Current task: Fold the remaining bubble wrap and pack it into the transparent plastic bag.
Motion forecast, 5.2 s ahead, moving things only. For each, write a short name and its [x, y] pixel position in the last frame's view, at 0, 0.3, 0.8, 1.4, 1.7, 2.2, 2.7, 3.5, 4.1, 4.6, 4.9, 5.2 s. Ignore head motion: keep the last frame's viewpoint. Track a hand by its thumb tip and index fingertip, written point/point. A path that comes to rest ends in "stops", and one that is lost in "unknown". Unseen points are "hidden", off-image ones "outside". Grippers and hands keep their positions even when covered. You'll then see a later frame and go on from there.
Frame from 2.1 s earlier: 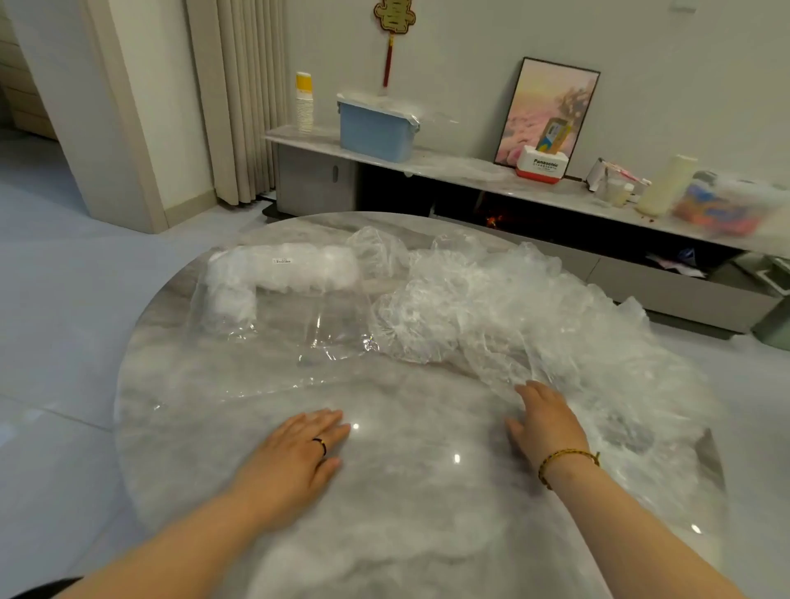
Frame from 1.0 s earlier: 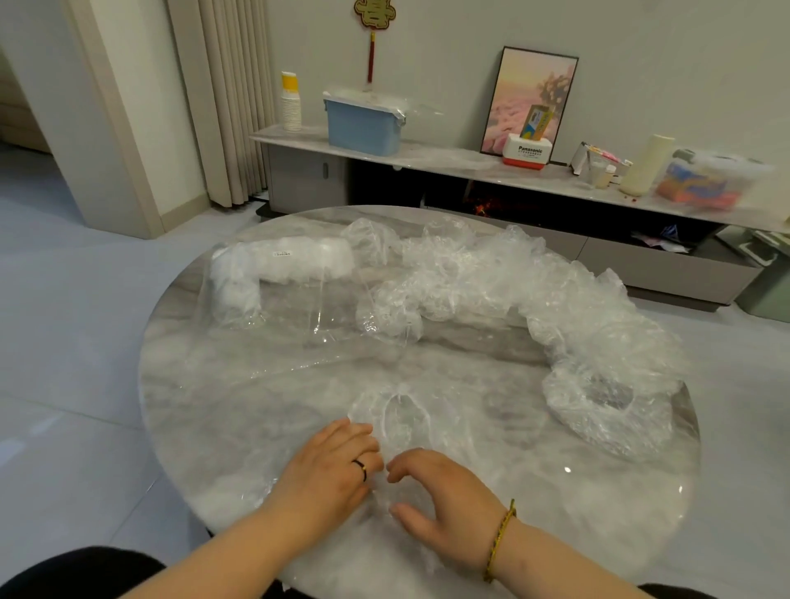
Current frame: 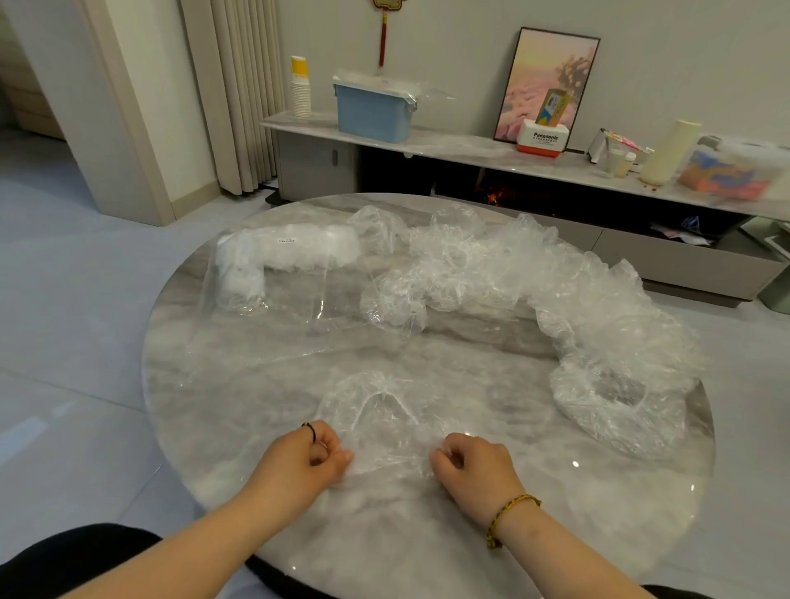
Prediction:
clear crinkled plastic cover: [383, 426] [393, 429] [388, 420] [390, 422] [381, 438] [401, 441] [387, 445] [403, 446] [393, 424] [382, 408] [367, 482] [370, 443]
left hand: [346, 448]/[336, 456] [336, 448]/[368, 411] [385, 464]/[372, 466] [333, 439]/[366, 422] [330, 403]/[331, 383] [384, 425]/[370, 448] [380, 438]/[362, 460] [400, 429]/[396, 392] [400, 411]/[395, 404] [366, 423]/[375, 405] [323, 515]/[366, 488] [357, 462]/[353, 470]
right hand: [431, 442]/[450, 466] [414, 472]/[433, 418] [400, 461]/[406, 455] [437, 429]/[421, 434] [431, 420]/[429, 432] [440, 416]/[427, 385] [401, 431]/[392, 438] [442, 428]/[443, 417] [401, 423]/[417, 396] [418, 384]/[410, 382] [382, 526]/[380, 478] [376, 470]/[381, 471]

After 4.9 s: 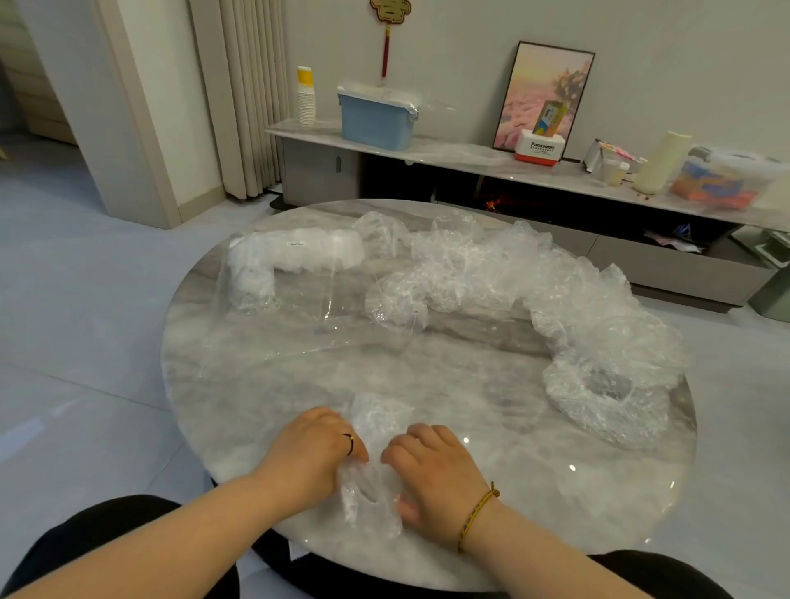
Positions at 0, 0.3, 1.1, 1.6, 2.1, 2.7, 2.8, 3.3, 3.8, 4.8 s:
clear crinkled plastic cover: [374, 463] [377, 428] [383, 428] [379, 420] [376, 419] [341, 411] [338, 410] [325, 360] [282, 316] [243, 275]
transparent plastic packing bag: [290, 293] [290, 293] [290, 293] [290, 293] [290, 293] [290, 293] [290, 293] [290, 293] [281, 278] [258, 266]
left hand: [332, 494]/[372, 469] [364, 447]/[360, 453] [373, 442]/[364, 437] [375, 428]/[383, 369] [385, 420]/[363, 407] [339, 394]/[334, 364] [334, 388]/[326, 356] [243, 344]/[236, 316] [221, 333]/[226, 273] [227, 333]/[211, 267]
right hand: [387, 505]/[386, 460] [383, 450]/[386, 455] [383, 441]/[372, 407] [383, 426]/[379, 421] [384, 413]/[386, 380] [337, 405]/[335, 371] [332, 401]/[332, 398] [317, 355]/[322, 354] [288, 319]/[272, 324] [208, 285]/[235, 284]

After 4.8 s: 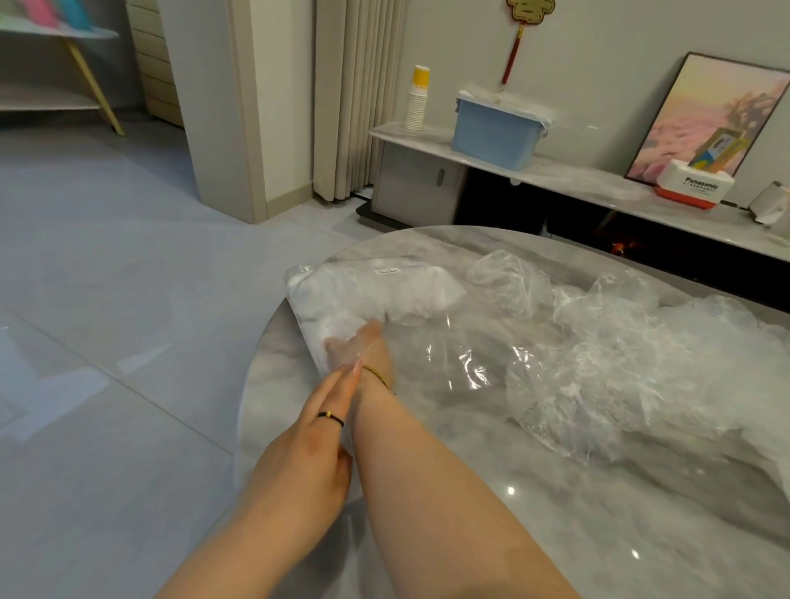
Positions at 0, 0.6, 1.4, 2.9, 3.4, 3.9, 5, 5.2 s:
clear crinkled plastic cover: [568, 401] [568, 401] [571, 403] outside outside outside outside outside
left hand: [335, 440]/[340, 355] [314, 416]/[326, 350] [451, 518]/[460, 493] outside outside outside outside outside
right hand: [308, 340]/[337, 336] [375, 374]/[378, 344] [601, 416]/[594, 428] outside outside/[638, 592] outside outside outside/[664, 592]

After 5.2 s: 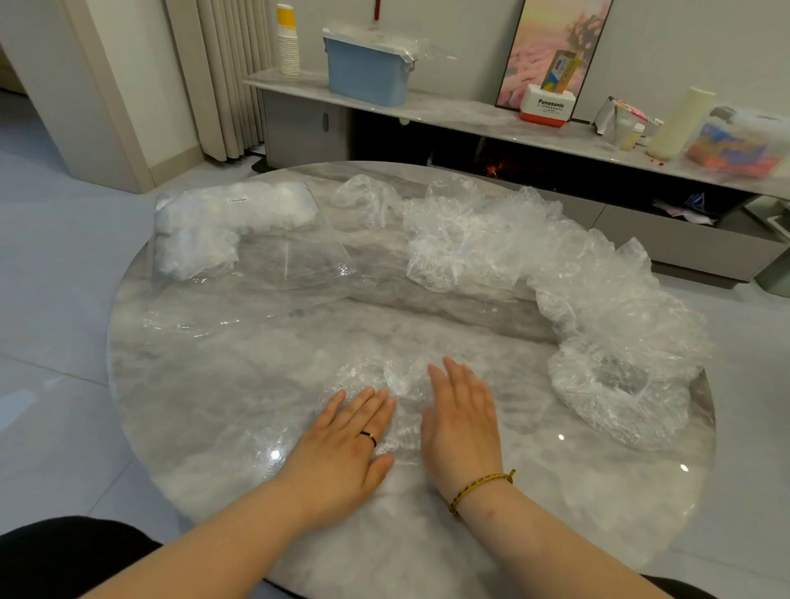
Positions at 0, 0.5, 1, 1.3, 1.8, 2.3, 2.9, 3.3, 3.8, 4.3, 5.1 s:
clear crinkled plastic cover: [397, 405] [391, 400] [383, 404] [384, 401] [397, 426] [401, 419] [394, 419] [401, 423] [404, 424] [371, 400] [362, 405]
left hand: [387, 432]/[368, 439] [398, 495]/[400, 389] [354, 474]/[380, 424] [357, 415]/[370, 419] [376, 388]/[389, 379] [387, 429]/[398, 368] [389, 428]/[396, 366] [396, 421]/[394, 370] [403, 420]/[390, 389] [388, 382]/[364, 382] [341, 421]/[345, 422]
right hand: [425, 411]/[429, 370] [368, 446]/[388, 379] [420, 404]/[410, 397] [426, 402]/[416, 419] [428, 403]/[427, 407] [438, 399]/[430, 373] [404, 417]/[402, 361] [411, 406]/[423, 357] [463, 389]/[453, 391] [429, 374]/[441, 377] [373, 422]/[368, 398]

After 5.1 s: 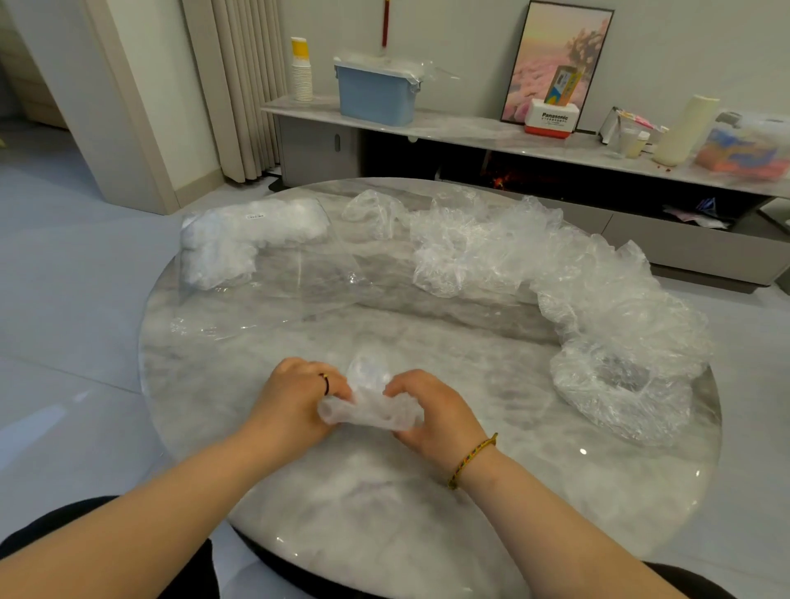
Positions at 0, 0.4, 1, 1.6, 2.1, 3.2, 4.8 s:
clear crinkled plastic cover: [368, 398] [362, 402] [368, 390] [362, 397] [352, 399] [305, 386] [237, 328]
left hand: [348, 412]/[353, 414] [352, 413]/[337, 428] [352, 387]/[355, 375] [363, 433]/[362, 362] [354, 387]/[315, 341] [304, 375]/[306, 340] [195, 322]/[174, 244]
right hand: [378, 413]/[374, 392] [377, 408]/[383, 433] [373, 387]/[384, 384] [370, 382]/[383, 375] [385, 379]/[382, 388] [286, 376]/[289, 297] [241, 304]/[234, 320]

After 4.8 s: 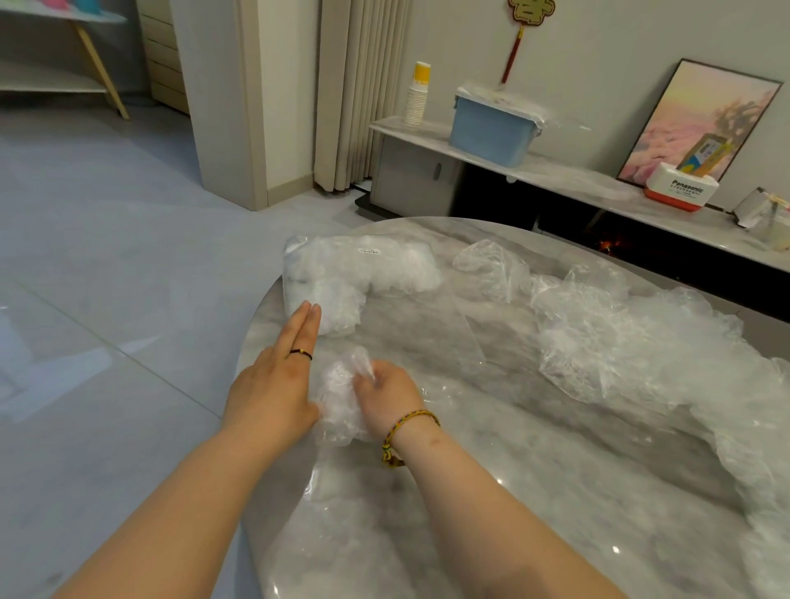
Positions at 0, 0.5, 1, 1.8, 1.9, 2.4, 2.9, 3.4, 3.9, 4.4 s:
clear crinkled plastic cover: [346, 395] [378, 332] [387, 313] [392, 303] [393, 303] [408, 311] stops
clear crinkled plastic cover: outside outside outside outside outside outside outside outside [626, 586] [568, 558]
transparent plastic packing bag: [377, 319] [383, 317] [384, 314] [383, 316] [385, 316] [393, 319] [399, 324] stops
left hand: [307, 385]/[308, 291] [315, 406]/[332, 314] [299, 404]/[322, 318] [300, 398]/[323, 318] [301, 395]/[323, 316] [309, 370]/[326, 358] [455, 508]/[443, 501] outside/[477, 485] outside/[530, 555] outside/[518, 567]
right hand: [358, 369]/[348, 389] [397, 325]/[396, 321] [402, 303]/[420, 296] [373, 321]/[375, 308] [371, 321]/[376, 298] [395, 419]/[395, 401] [550, 525]/[553, 483] outside/[769, 583] outside outside

